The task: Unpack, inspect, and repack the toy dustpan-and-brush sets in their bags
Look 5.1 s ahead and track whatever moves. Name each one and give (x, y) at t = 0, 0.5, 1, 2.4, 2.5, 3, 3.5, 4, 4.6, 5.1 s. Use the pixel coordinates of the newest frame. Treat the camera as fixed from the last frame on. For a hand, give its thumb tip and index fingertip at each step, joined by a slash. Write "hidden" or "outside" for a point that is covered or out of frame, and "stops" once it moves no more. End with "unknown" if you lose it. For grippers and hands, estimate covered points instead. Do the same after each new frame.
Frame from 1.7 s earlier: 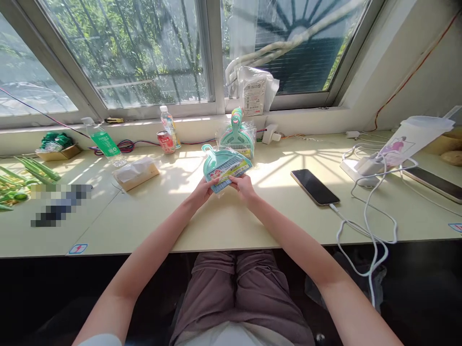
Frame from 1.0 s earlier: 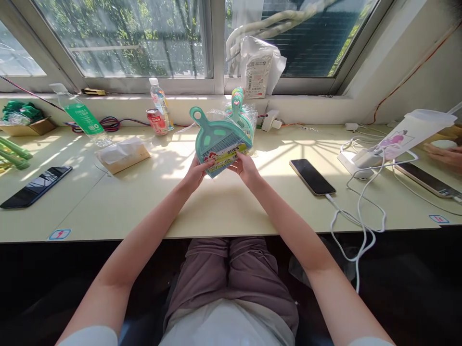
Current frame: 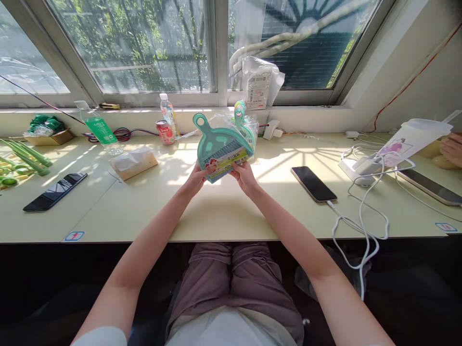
teal toy dustpan: (221, 148) (227, 146) (230, 143) (225, 146) (224, 148) (213, 157) (212, 163) (216, 158) (231, 153) (233, 142)
small teal brush with blue bristles: (220, 148) (226, 145) (230, 142) (224, 146) (223, 147) (213, 156) (212, 162) (216, 156) (230, 150) (233, 140)
yellow printed label card: (227, 161) (231, 158) (233, 155) (229, 159) (228, 161) (217, 165) (214, 170) (220, 168) (232, 160) (233, 153)
clear plastic bag: (220, 145) (226, 143) (230, 140) (224, 144) (223, 145) (212, 155) (212, 161) (216, 155) (230, 149) (233, 139)
left hand: (216, 168)/(213, 152) (215, 160)/(224, 156) (214, 163)/(220, 148) (219, 168)/(218, 159) (218, 168)/(217, 160) (204, 166)/(207, 161) (204, 170)/(207, 166) (209, 170)/(215, 169) (222, 168)/(217, 163) (220, 159)/(216, 156)
right hand: (228, 161)/(232, 155) (234, 158)/(238, 155) (237, 157)/(238, 153) (234, 159)/(234, 156) (232, 159)/(233, 158) (252, 151)/(247, 152) (231, 164)/(226, 164) (233, 161)/(232, 161) (243, 160)/(251, 147) (251, 159)/(249, 143)

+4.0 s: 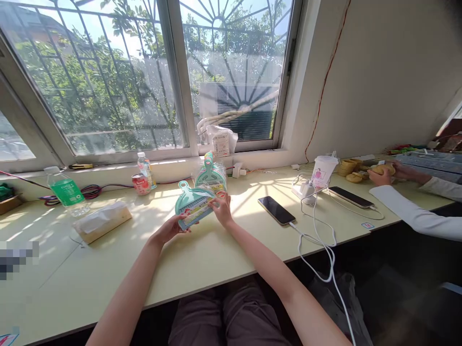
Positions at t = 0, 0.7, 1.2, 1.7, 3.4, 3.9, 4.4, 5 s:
teal toy dustpan: (194, 204) (206, 197) (207, 188) (209, 184) stops
small teal brush with blue bristles: (193, 202) (206, 195) (207, 186) (209, 183) stops
yellow printed label card: (198, 212) (209, 204) (208, 197) (210, 191) stops
clear plastic bag: (193, 201) (206, 194) (207, 185) (208, 182) stops
left hand: (188, 216)/(194, 214) (200, 212)/(195, 209) (198, 204)/(195, 202) (201, 201)/(199, 190) (183, 206)/(184, 202) (188, 203)/(185, 201) (193, 202)/(190, 204) (193, 200)/(189, 199)
right hand: (209, 204)/(209, 204) (218, 201)/(223, 189) (225, 199)/(221, 186) (228, 193)/(226, 181) (235, 200)/(233, 195) unknown

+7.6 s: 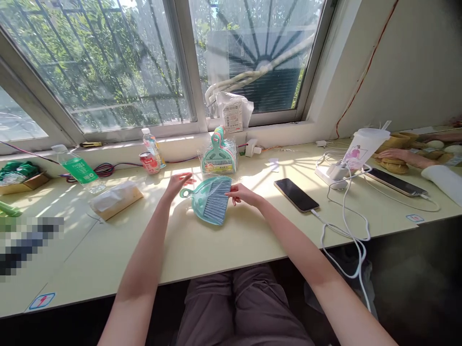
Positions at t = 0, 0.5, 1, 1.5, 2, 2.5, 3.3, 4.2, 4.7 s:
teal toy dustpan: (210, 200) (220, 179) (220, 190) (233, 197) (213, 209) (212, 209) (212, 209) (214, 207) hidden
small teal brush with blue bristles: (212, 199) (221, 179) (220, 189) (230, 194) (252, 199) (254, 197) (254, 197) (248, 198) (234, 190)
clear plastic bag: (190, 186) (159, 198) stops
left hand: (194, 175)/(193, 176) (146, 175)/(132, 171) (207, 175)/(211, 179) (218, 177)/(224, 178) (206, 187)/(199, 195) (203, 183)/(203, 193) (202, 185)/(202, 192) (205, 192)/(196, 196) unknown
right hand: (222, 197)/(225, 196) (232, 182)/(235, 183) (251, 169)/(251, 163) (226, 182)/(230, 184) (247, 190)/(249, 189) (301, 182)/(306, 177) (295, 186)/(299, 182) (238, 190)/(242, 188) (229, 182)/(231, 180)

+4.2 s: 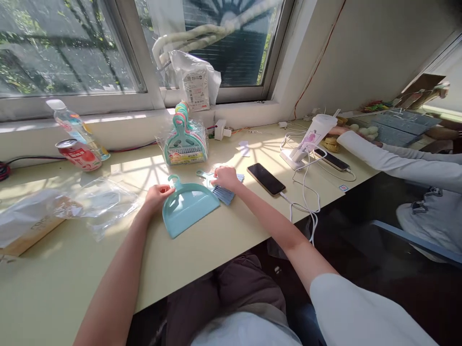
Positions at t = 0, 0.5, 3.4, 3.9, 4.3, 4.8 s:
teal toy dustpan: (189, 207) hidden hidden (196, 189) (195, 188) (190, 179)
small teal brush with blue bristles: (222, 187) (209, 183) hidden (192, 185) (192, 184) (188, 175)
yellow printed label card: (244, 149) (244, 149) (191, 183) (193, 194) (194, 192) (193, 183)
right hand: (212, 181)/(216, 178) (202, 176)/(204, 173) (201, 188)/(200, 186) (199, 196)/(200, 183) (201, 194)/(201, 184) (206, 173)/(212, 159)

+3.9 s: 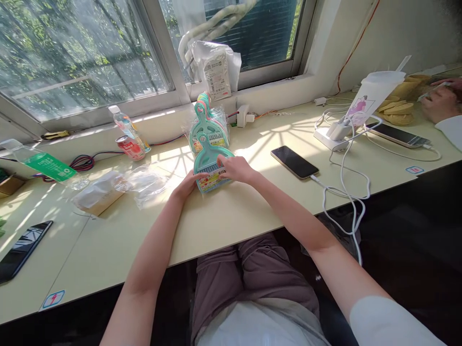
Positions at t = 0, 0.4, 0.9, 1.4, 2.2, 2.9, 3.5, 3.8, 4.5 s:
teal toy dustpan: (214, 169) (214, 169) (209, 159) (211, 153) (204, 173) (208, 157) (208, 154) (209, 154) (210, 151)
small teal brush with blue bristles: (213, 167) (213, 167) (208, 158) (210, 151) (204, 171) (207, 156) (207, 152) (207, 152) (209, 149)
yellow printed label card: (214, 177) (215, 175) (213, 167) (219, 161) (211, 173) (215, 162) (214, 162) (215, 161) (219, 155)
clear plastic bag: (147, 184) (147, 184) (147, 184) (147, 184) (157, 174) (164, 150) (192, 144) (198, 143) (205, 145)
left hand: (208, 173)/(212, 164) (208, 175)/(212, 164) (204, 173)/(206, 162) (200, 165)/(202, 159) (164, 166)/(169, 165) (178, 155)/(144, 147) (190, 160)/(202, 159) (190, 162)/(205, 161) (206, 163)/(213, 159)
right hand: (219, 178)/(220, 166) (221, 177)/(221, 166) (224, 155)/(230, 141) (215, 164)/(219, 162) (212, 176)/(212, 171) (213, 166)/(216, 161) (211, 164)/(215, 161) (212, 163)/(216, 160) (214, 160)/(219, 157)

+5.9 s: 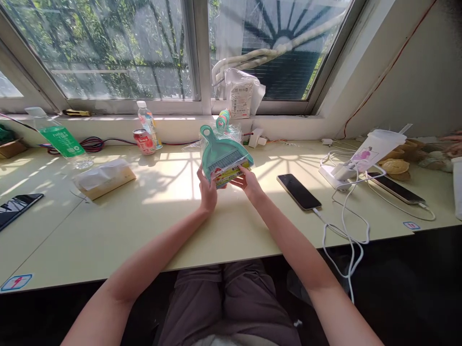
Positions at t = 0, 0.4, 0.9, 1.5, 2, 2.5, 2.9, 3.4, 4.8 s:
left hand: (217, 171)/(204, 161) (220, 174)/(206, 161) (220, 174)/(207, 160) (219, 174)/(207, 161) (214, 172)/(202, 162) (218, 172)/(203, 159) (217, 171)/(204, 160) (220, 169)/(228, 171) (220, 173)/(214, 166)
right hand: (236, 166)/(235, 168) (244, 162)/(242, 168) (247, 163)/(242, 169) (245, 164)/(241, 172) (236, 164)/(235, 166) (232, 170)/(236, 165) (232, 170)/(236, 166) (236, 168)/(241, 163) (233, 170)/(235, 167)

